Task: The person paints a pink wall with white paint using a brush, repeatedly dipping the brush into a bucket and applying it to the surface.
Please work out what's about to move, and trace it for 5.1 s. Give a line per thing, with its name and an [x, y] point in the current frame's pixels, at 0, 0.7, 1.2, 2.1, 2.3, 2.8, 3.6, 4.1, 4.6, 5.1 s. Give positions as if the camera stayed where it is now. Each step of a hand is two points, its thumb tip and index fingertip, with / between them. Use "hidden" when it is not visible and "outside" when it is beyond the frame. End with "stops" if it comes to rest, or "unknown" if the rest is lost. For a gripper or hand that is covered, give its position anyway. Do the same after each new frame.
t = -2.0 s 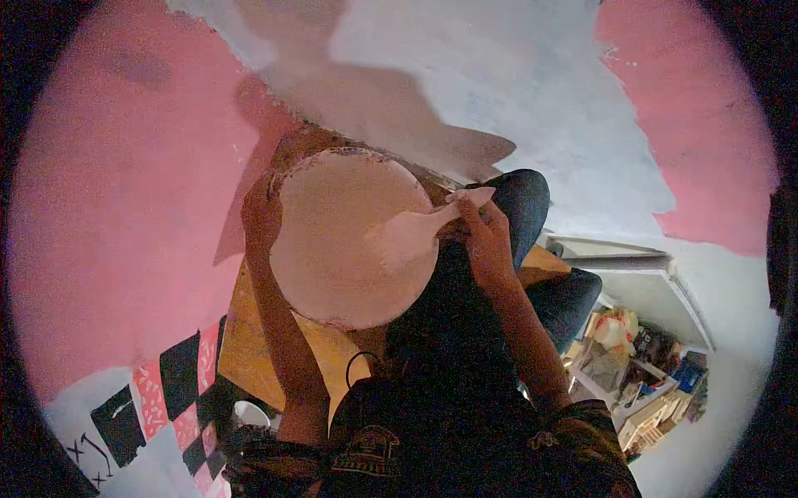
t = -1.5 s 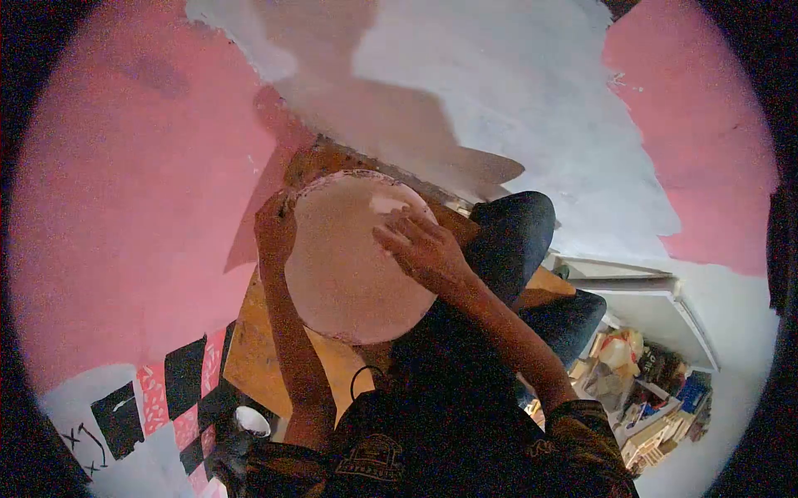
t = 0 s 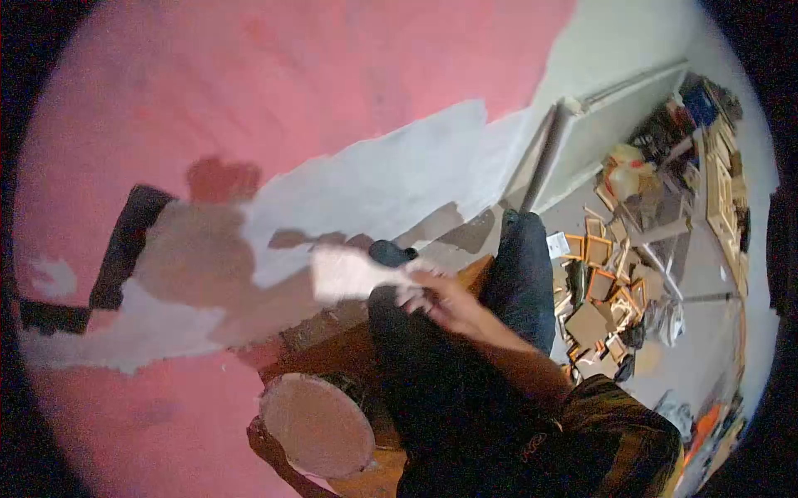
paint-covered flat paintbrush: [368, 275] [511, 160] [499, 137] [486, 138] [490, 143] [498, 136] [502, 135] [496, 128] [505, 133] [497, 131]
bucket of white paint: [320, 425] [335, 391] stops
left hand: [254, 419]/[255, 416] [438, 31]/[450, 6] [436, 16]/outside [504, 18]/outside [505, 21]/[521, 1] [503, 21]/outside [504, 22]/outside [500, 17]/outside [507, 22]/[520, 0] [507, 21]/[519, 0]
right hand: [412, 271]/[400, 273] [519, 178]/[518, 171] [502, 152]/[502, 144] [486, 153]/[485, 145] [492, 158]/[492, 153] [498, 153]/[497, 148] [500, 148]/[498, 143] [498, 144]/[498, 139] [507, 150]/[505, 142] [497, 151]/[496, 144]

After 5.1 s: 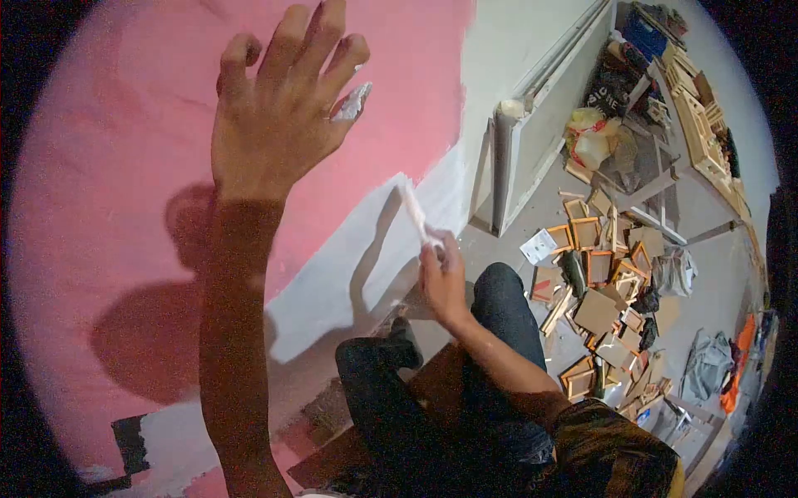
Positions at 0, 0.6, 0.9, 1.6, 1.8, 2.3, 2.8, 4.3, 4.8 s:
paint-covered flat paintbrush: [418, 218] [403, 213] [410, 225] [401, 209] [380, 235] [377, 239] [434, 206] [348, 308] [573, 294]
left hand: [354, 84]/[354, 40] [354, 82]/[337, 45] [352, 80]/[338, 44] [350, 81]/[338, 47] [343, 72]/[335, 42] [345, 76]/[339, 44] [327, 100]/[330, 60] [283, 352]/[260, 345] [340, 412]/[325, 410]
right hand: [424, 247]/[423, 234] [407, 245]/[407, 229] [414, 254]/[415, 238] [407, 236]/[405, 226] [392, 263]/[390, 247] [396, 262]/[392, 247] [444, 225]/[441, 213] [366, 330]/[363, 313] [572, 318]/[572, 316]

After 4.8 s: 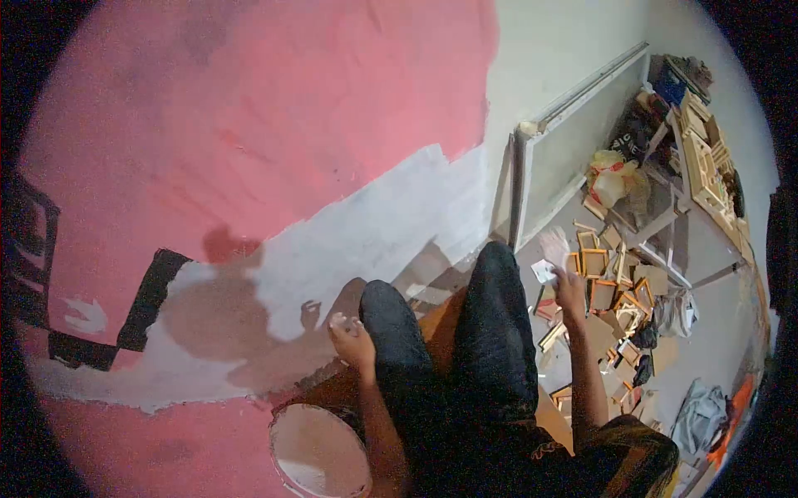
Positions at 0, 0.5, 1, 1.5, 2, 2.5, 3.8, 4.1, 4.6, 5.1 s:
paint-covered flat paintbrush: [556, 254] [549, 369] [562, 345] [574, 321] [584, 296] [317, 356] hidden [310, 440] [331, 422] [298, 427]
bucket of white paint: [322, 449] [322, 449] [322, 449] [322, 449] [322, 449] [322, 449] [334, 437] [328, 444] stops
left hand: [354, 320]/[342, 316] [373, 338]/[367, 339] [371, 326]/[366, 328] [368, 332]/[365, 333] [345, 336]/[342, 329] [272, 416]/[261, 413] [272, 429]/[270, 430] stops
right hand: [554, 272]/[556, 276] [546, 383]/[547, 385] [554, 371]/[553, 376] [555, 376]/[554, 381] [583, 307]/[580, 312] [336, 353]/[330, 346] [321, 436]/[320, 426] [323, 445]/[317, 436] [335, 410]/[344, 411] [313, 433]/[305, 425]

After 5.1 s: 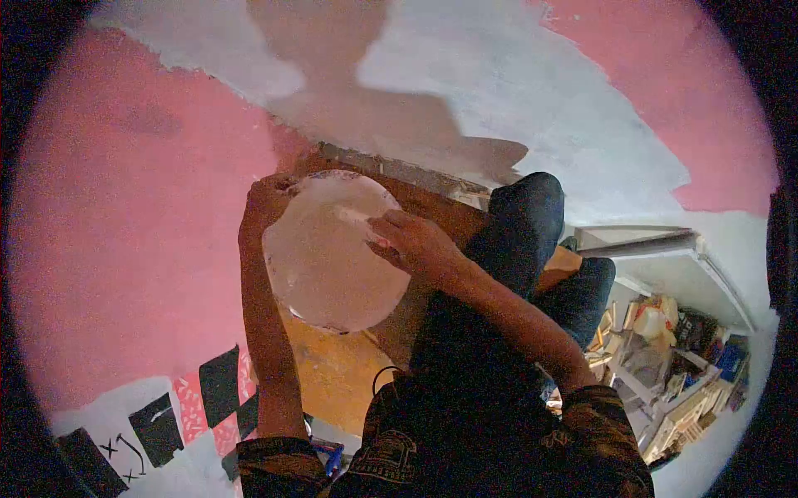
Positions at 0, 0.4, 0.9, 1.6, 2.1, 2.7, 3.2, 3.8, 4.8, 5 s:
paint-covered flat paintbrush: [362, 223] [348, 202] [338, 200] [420, 230] [557, 182] [674, 241] [675, 241] [651, 224] [673, 214] [674, 200]
bucket of white paint: [337, 251] [345, 253] [343, 252] [337, 249] [317, 251] [320, 252] [337, 241] stops
left hand: [298, 186]/[295, 182] [296, 186]/[297, 181] [298, 191]/[296, 186] [294, 188]/[290, 186] [284, 188]/[283, 185] [310, 170]/[309, 162] [679, 206]/[689, 203] [749, 181]/[757, 185] stops
right hand: [374, 248]/[372, 228] [355, 235]/[349, 214] [335, 239]/[330, 223] [458, 224]/[442, 237] [594, 207]/[571, 199] [677, 276]/[670, 260] [674, 264]/[670, 249] [634, 233]/[636, 225] [661, 226]/[668, 223] [660, 211]/[671, 209]

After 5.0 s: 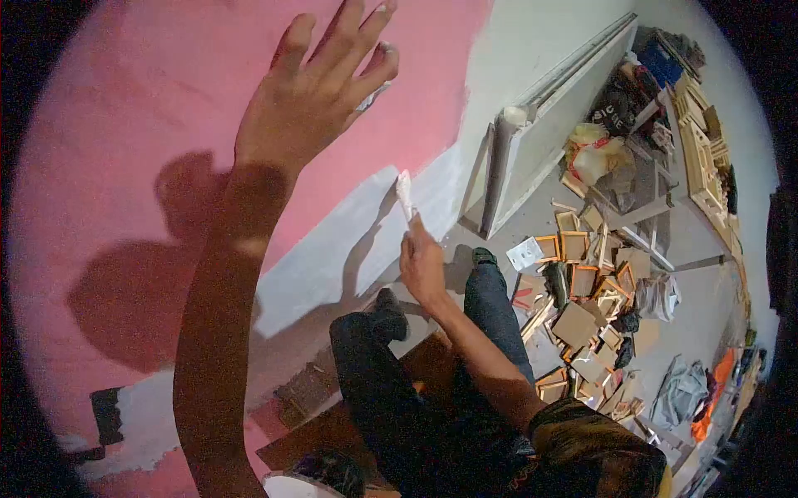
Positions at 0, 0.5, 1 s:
paint-covered flat paintbrush: [407, 200] [410, 200] [426, 204]
right hand: [409, 235]/[415, 211] [413, 232]/[422, 210] [427, 233]/[435, 215]

